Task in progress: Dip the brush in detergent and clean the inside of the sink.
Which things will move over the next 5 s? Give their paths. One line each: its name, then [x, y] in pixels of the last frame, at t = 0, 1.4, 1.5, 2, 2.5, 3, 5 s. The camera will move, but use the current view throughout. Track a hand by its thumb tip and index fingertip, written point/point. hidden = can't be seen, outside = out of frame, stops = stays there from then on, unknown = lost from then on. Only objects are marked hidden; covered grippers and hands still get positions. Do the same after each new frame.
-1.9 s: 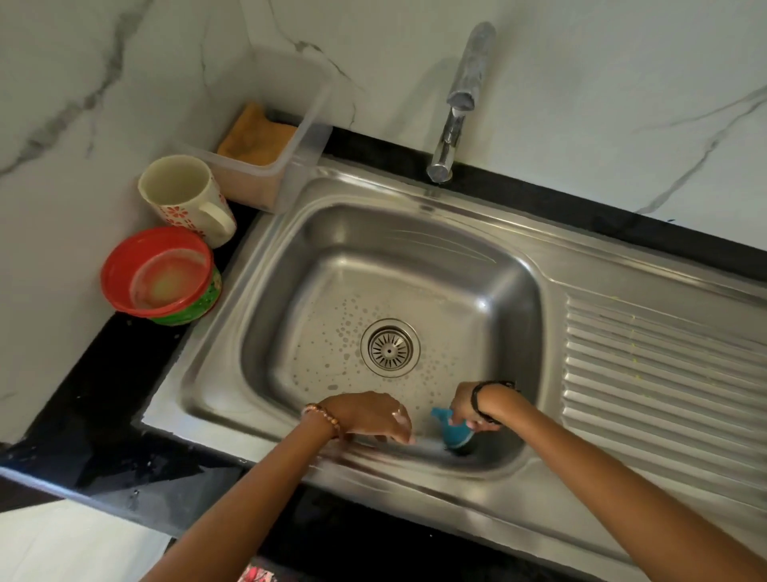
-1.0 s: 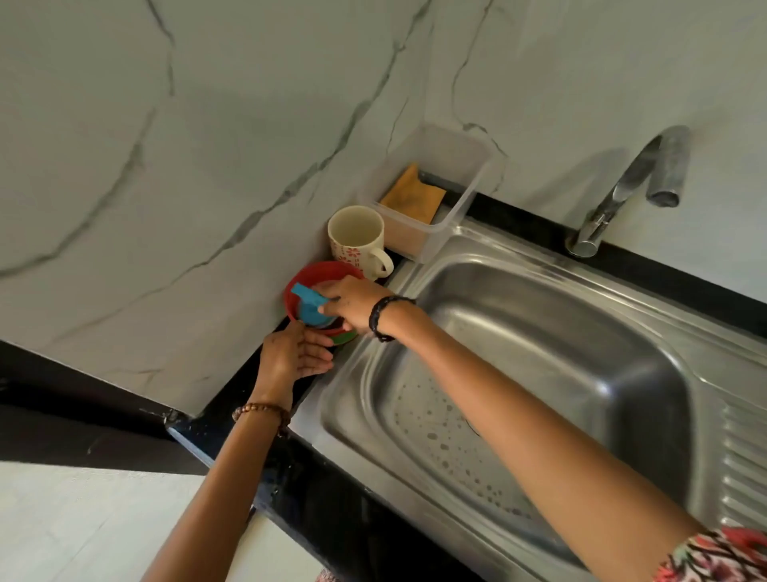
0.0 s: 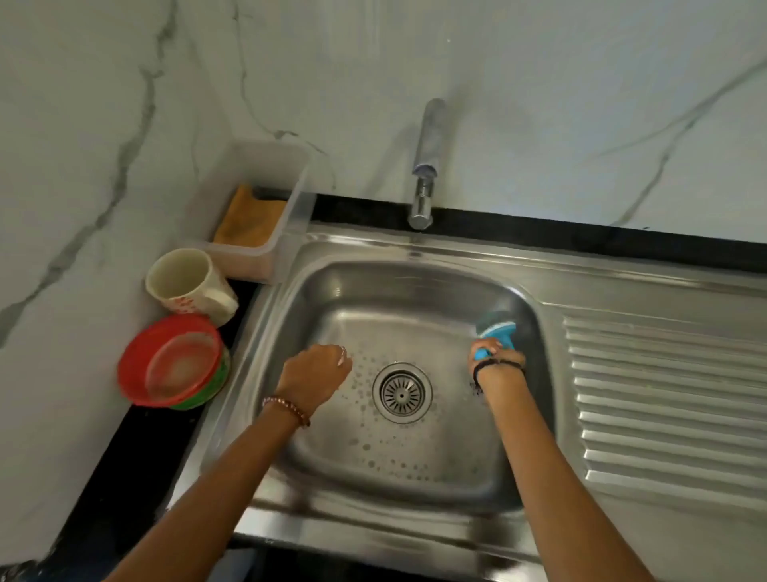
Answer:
blue scrub brush: [496, 337] [454, 298] [488, 312] [485, 316] [475, 331] hidden hidden
left hand: [350, 348]/[338, 363] [310, 340]/[311, 328] [310, 340]/[310, 328] [309, 340]/[311, 330] [307, 345]/[310, 331] [302, 341]/[309, 330] unknown
right hand: [488, 334]/[487, 322] [456, 324]/[473, 319] [453, 317]/[458, 320] [452, 311]/[453, 317] [429, 343]/[433, 338] unknown

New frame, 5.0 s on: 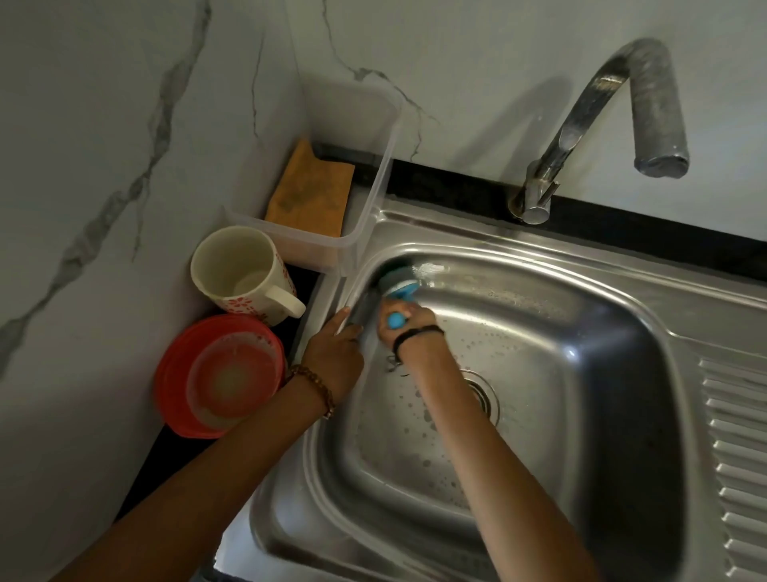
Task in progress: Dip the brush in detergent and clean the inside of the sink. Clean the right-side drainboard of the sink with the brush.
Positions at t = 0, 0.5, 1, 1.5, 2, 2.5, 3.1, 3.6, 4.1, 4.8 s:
blue scrub brush: hidden hidden [396, 321] [279, 357] [207, 394] [263, 351] [471, 240] [417, 221] [378, 265] [456, 237]
clear plastic container with orange cloth: [318, 178] [318, 178] [318, 178] [318, 178] [318, 178] [318, 178] [318, 178] [325, 154] [328, 144] [326, 172]

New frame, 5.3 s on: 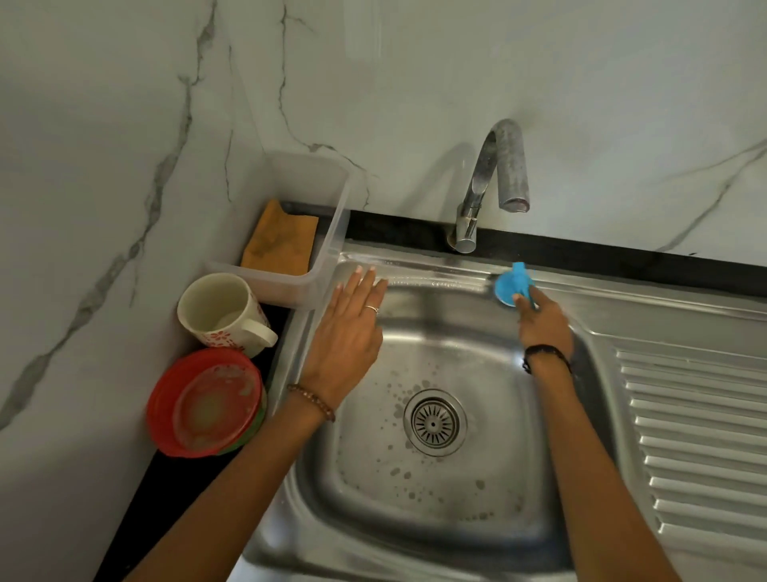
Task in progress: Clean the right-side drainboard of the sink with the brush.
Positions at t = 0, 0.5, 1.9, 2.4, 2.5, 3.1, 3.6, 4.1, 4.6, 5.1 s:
blue scrub brush: [515, 287] [537, 285] [641, 313] [676, 301] [618, 289] [324, 383] [193, 416] [211, 396] [613, 324] [695, 306]
left hand: [376, 323]/[378, 272] [412, 333]/[389, 273] [527, 340]/[510, 288] [517, 340]/[500, 292] [513, 344]/[495, 296] [244, 456]/[284, 483] [161, 448]/[213, 461] [153, 458]/[210, 475] [553, 370]/[527, 349] [703, 370]/[624, 317]
right hand: [506, 289]/[514, 284] [549, 286]/[555, 286] [659, 310]/[650, 308] [673, 306]/[676, 296] [623, 297]/[623, 284] [348, 395]/[332, 371] [202, 405]/[207, 384] [233, 399]/[218, 363] [655, 340]/[637, 312] [708, 311]/[689, 306]

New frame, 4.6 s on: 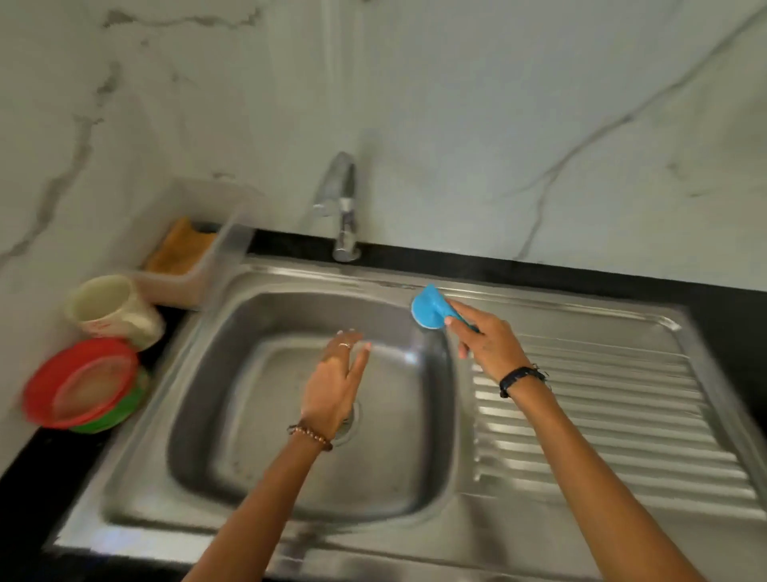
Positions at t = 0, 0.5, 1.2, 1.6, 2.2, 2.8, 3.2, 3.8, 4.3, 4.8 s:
blue scrub brush: [434, 308] [531, 301] [527, 306] [634, 318] [688, 321] [685, 325] [620, 315] [689, 331] [739, 387] [720, 357]
left hand: [380, 345]/[373, 333] [510, 345]/[464, 308] [505, 342]/[478, 300] [525, 341]/[494, 297] [548, 356]/[520, 310] [572, 359]/[542, 313] [602, 361]/[557, 317] [652, 377]/[593, 330] [671, 403]/[629, 362] [703, 457]/[649, 391]
right hand: [459, 319]/[454, 299] [537, 304]/[530, 302] [540, 303]/[532, 304] [639, 315]/[636, 315] [694, 325]/[691, 319] [699, 322]/[695, 333] [644, 308]/[637, 316] [699, 336]/[705, 321] [741, 396]/[750, 380] [734, 380]/[737, 363]

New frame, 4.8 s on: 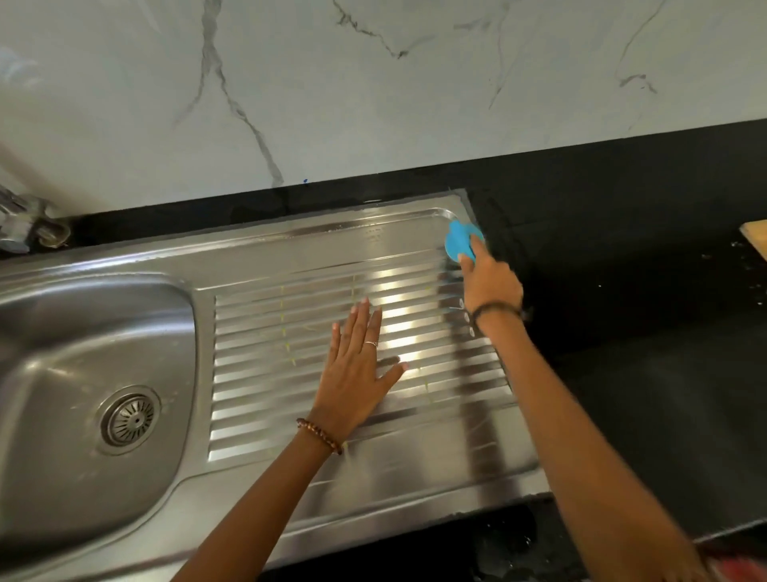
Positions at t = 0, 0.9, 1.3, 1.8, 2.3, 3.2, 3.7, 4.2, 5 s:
blue scrub brush: [463, 242] [525, 399] [519, 373] [511, 382] [457, 478] [340, 525] [247, 551] [300, 534] outside
left hand: [411, 365]/[377, 306] [414, 451]/[372, 368] [417, 512]/[381, 410] [377, 537]/[361, 456] outside/[283, 524] outside/[185, 549] outside/[126, 576] outside outside
right hand: [471, 264]/[483, 243] [516, 419]/[543, 388] [518, 388]/[539, 360] [522, 403]/[538, 376] [473, 492]/[482, 467] [359, 532]/[371, 505] [256, 562]/[273, 527] [284, 542]/[303, 515] outside/[131, 547]

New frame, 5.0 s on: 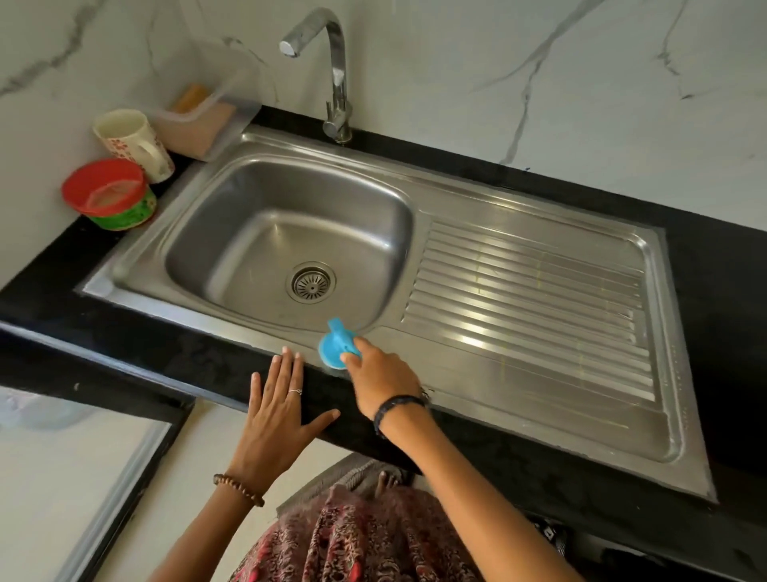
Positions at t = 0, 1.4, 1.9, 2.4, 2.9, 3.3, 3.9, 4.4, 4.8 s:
blue scrub brush: [339, 347] [89, 179] [93, 160] [426, 220] [440, 193] [417, 228] [400, 235] [389, 311] [406, 278]
left hand: [338, 409]/[292, 350] [70, 197]/[97, 220] [61, 196]/[94, 222] [360, 253]/[359, 247] [394, 292]/[377, 253] [371, 285]/[361, 252] [353, 287]/[347, 252] [361, 325]/[349, 285] [365, 323]/[359, 283]
right hand: [361, 348]/[364, 338] [87, 176]/[108, 187] [99, 158]/[115, 168] [424, 229]/[432, 223] [441, 197]/[453, 179] [423, 233]/[433, 211] [401, 238]/[411, 219] [393, 312]/[412, 285] [408, 296]/[429, 270]

